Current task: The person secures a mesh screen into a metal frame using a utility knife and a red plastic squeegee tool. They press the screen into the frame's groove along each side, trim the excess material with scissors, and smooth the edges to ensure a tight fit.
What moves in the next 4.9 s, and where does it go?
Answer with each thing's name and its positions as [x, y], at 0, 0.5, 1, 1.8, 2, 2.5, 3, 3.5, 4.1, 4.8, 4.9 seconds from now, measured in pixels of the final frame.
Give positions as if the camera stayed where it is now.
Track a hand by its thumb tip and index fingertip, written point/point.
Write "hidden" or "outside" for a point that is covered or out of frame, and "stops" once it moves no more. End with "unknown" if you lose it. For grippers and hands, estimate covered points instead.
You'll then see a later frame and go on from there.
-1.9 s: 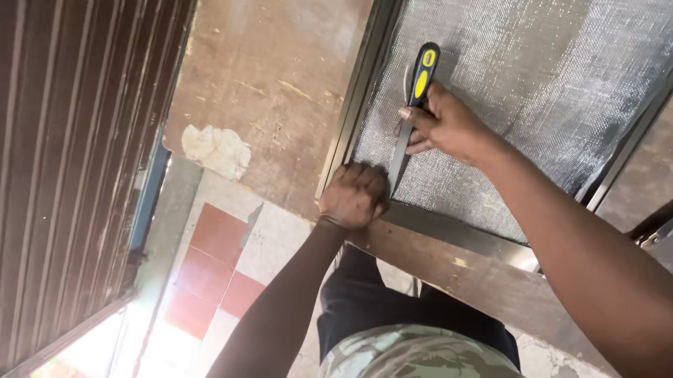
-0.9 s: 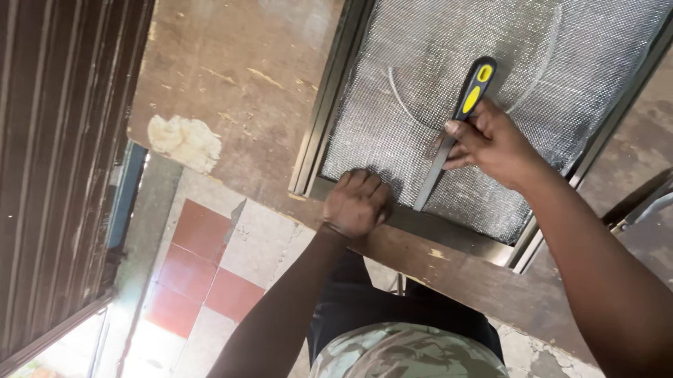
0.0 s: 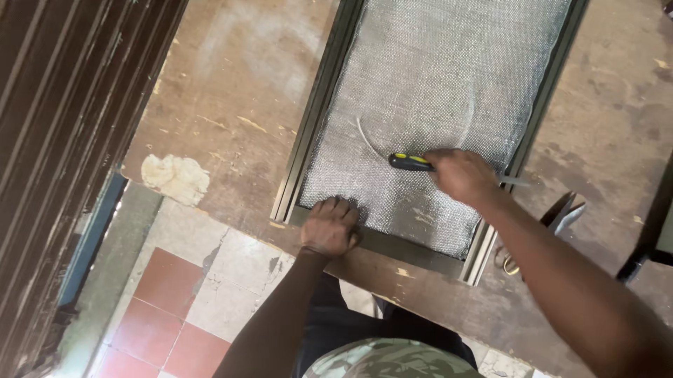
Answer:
flat file with black and yellow handle: [447, 168] [457, 170] [469, 172] [451, 195] [438, 201] [411, 216] [411, 205] [526, 122] [582, 201] [600, 232] [600, 232]
metal frame with mesh screen: [436, 89] [431, 86] [432, 103] [431, 124] [427, 116] [434, 124] [435, 111] [422, 76] [437, 41] [430, 74] [431, 72]
left hand: [358, 231]/[352, 217] [360, 234]/[359, 212] [392, 239]/[389, 219] [401, 237]/[398, 214] [408, 238]/[400, 221] [407, 236]/[398, 216] [407, 233]/[397, 215] [374, 228]/[367, 208] [413, 234]/[412, 212] [368, 224]/[365, 204] [370, 225]/[365, 205]
right hand: [433, 175]/[428, 166] [385, 34]/[399, 19] [460, 153]/[456, 153] [428, 181]/[433, 181] [421, 192]/[426, 191] [404, 212]/[416, 203] [405, 201]/[418, 194] [526, 104]/[526, 103] [576, 178]/[599, 191] [447, 219]/[421, 214] [448, 218]/[425, 216]

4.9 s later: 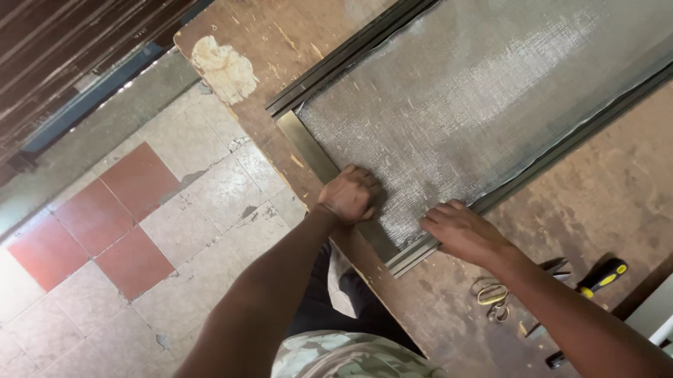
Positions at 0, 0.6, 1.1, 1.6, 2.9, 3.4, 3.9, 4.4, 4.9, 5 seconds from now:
flat file with black and yellow handle: [578, 296] [578, 296] [578, 296] [578, 296] [578, 296] [577, 329] [565, 328] [498, 218] [482, 179] [500, 166]
metal frame with mesh screen: [505, 100] [453, 83] [455, 89] [479, 127] [475, 111] [463, 105] [484, 108] [484, 107] [478, 105] [480, 102]
left hand: [373, 211]/[377, 191] [328, 227]/[319, 196] [318, 223]/[329, 195] [288, 164]/[296, 141] [310, 174]/[319, 144] [333, 159]/[346, 140] [358, 171]/[359, 152] [379, 194]/[399, 167] [379, 199]/[396, 161] [385, 195]/[394, 160]
right hand: [447, 239]/[427, 228] [348, 236]/[344, 203] [432, 200]/[438, 175] [409, 187]/[409, 181] [387, 192]/[395, 187] [554, 304]/[569, 327] [549, 319]/[544, 317] [469, 216]/[475, 225] [457, 180]/[470, 195] [481, 163]/[474, 175]

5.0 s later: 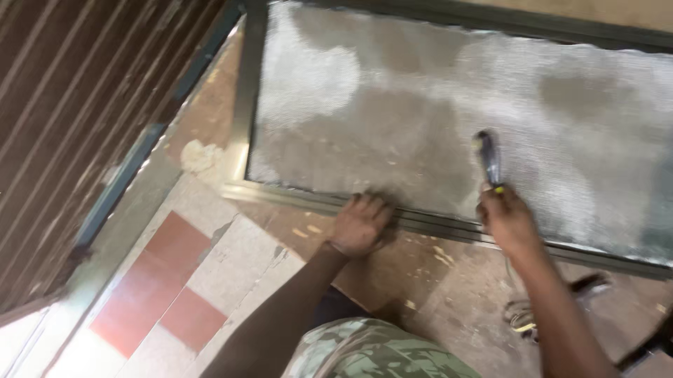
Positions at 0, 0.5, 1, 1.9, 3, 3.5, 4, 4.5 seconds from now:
flat file with black and yellow handle: [500, 197] [335, 117] [308, 122] [291, 114] [348, 120] [334, 119] [335, 119] [325, 120]
metal frame with mesh screen: [468, 126] [437, 110] [415, 114] [394, 114] [426, 117] [412, 120] stops
left hand: [394, 235]/[395, 201] [393, 225]/[383, 200] [393, 222]/[390, 208] [285, 201]/[277, 185] [323, 205]/[316, 183] [327, 202]/[321, 185] stops
right hand: [483, 188]/[480, 199] [342, 122]/[346, 113] [322, 135]/[323, 123] [310, 123]/[313, 114] [362, 126]/[362, 117] [347, 130]/[348, 121] [348, 130]/[347, 122] [339, 136]/[339, 131]

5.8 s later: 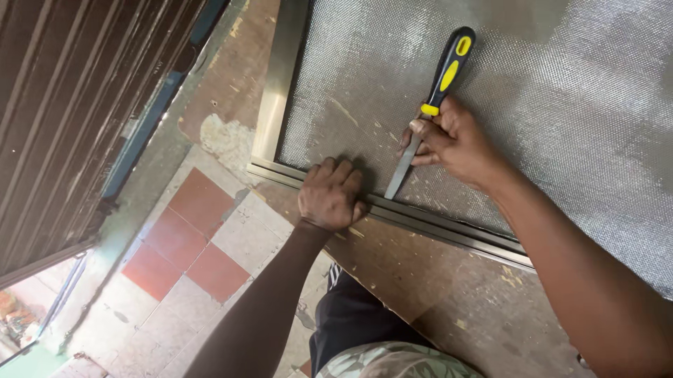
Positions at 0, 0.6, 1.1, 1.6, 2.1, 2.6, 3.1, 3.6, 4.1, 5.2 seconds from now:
flat file with black and yellow handle: [427, 114] [455, 113] [447, 117] [413, 127] [494, 138] [473, 132] [542, 132] [461, 221] [457, 217] [482, 138]
metal frame with mesh screen: [510, 116] [523, 120] [515, 122] [517, 136] [526, 138] [515, 134] [503, 143] [510, 143] [512, 141] [500, 142]
left hand: [363, 200]/[356, 179] [359, 198]/[353, 174] [359, 194]/[355, 169] [360, 200]/[357, 175] [403, 223]/[400, 197] [406, 222]/[401, 200] [400, 226]/[395, 200] [405, 230]/[399, 197] [404, 226]/[403, 205] [406, 228]/[399, 206]
right hand: [416, 124]/[417, 117] [441, 126]/[440, 116] [435, 128]/[434, 121] [407, 146]/[401, 133] [479, 141]/[476, 137] [459, 140]/[458, 132] [513, 143]/[514, 130] [450, 231]/[462, 229] [454, 227]/[465, 229] [467, 145]/[459, 148]

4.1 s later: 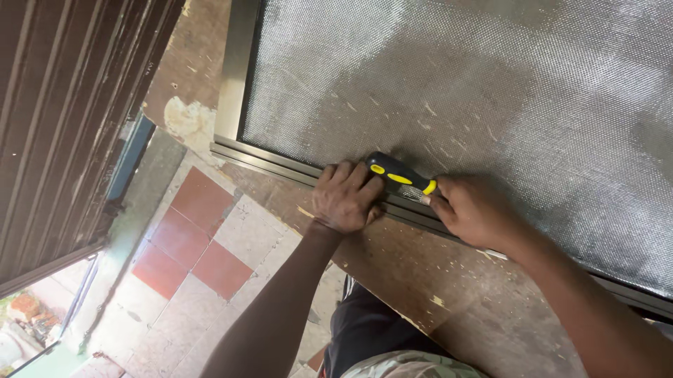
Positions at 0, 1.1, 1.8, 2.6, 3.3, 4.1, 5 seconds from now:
flat file with black and yellow handle: [433, 190] [448, 102] [404, 101] [442, 110] [433, 111] [464, 116] [520, 124]
metal frame with mesh screen: [484, 105] [469, 107] [480, 106] [475, 108] [477, 109] [474, 113] [507, 109]
left hand: [380, 203]/[376, 180] [380, 203]/[372, 180] [377, 205]/[374, 181] [378, 208]/[368, 183] [377, 208]/[369, 181] [378, 204]/[368, 177] [432, 217]/[427, 194]
right hand: [430, 200]/[443, 202] [433, 111]/[426, 115] [393, 115]/[391, 116] [424, 124]/[417, 125] [414, 128]/[411, 130] [447, 133]/[442, 135] [496, 138]/[490, 142]

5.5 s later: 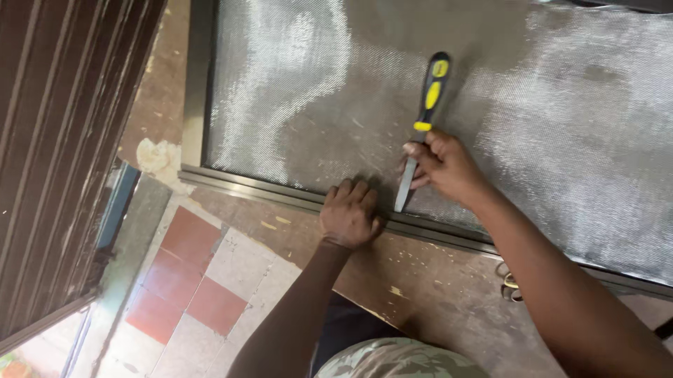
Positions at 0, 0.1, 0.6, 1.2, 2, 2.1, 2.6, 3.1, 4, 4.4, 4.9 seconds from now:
flat file with black and yellow handle: [421, 131] [445, 133] [441, 141] [419, 133] [465, 134] [466, 125] [445, 203] [461, 164] [475, 122] [436, 125] [443, 124]
metal frame with mesh screen: [431, 116] [435, 115] [438, 116] [413, 101] [414, 104] [414, 105] [406, 98] [416, 104] [406, 105] [402, 109] [415, 111]
left hand: [379, 215]/[371, 198] [381, 218]/[376, 199] [389, 219]/[385, 200] [381, 209]/[375, 191] [382, 210]/[375, 190] [382, 212]/[375, 191] [366, 198]/[362, 179] [409, 222]/[407, 194] [415, 215]/[406, 184] [415, 215]/[410, 185] [410, 213]/[408, 190]
right hand: [412, 146]/[409, 148] [429, 148]/[426, 151] [432, 157]/[429, 161] [407, 154]/[410, 155] [449, 149]/[446, 155] [452, 145]/[449, 150] [438, 222]/[454, 212] [455, 183]/[461, 190] [448, 153]/[450, 149] [420, 161]/[423, 154] [427, 162]/[430, 158]

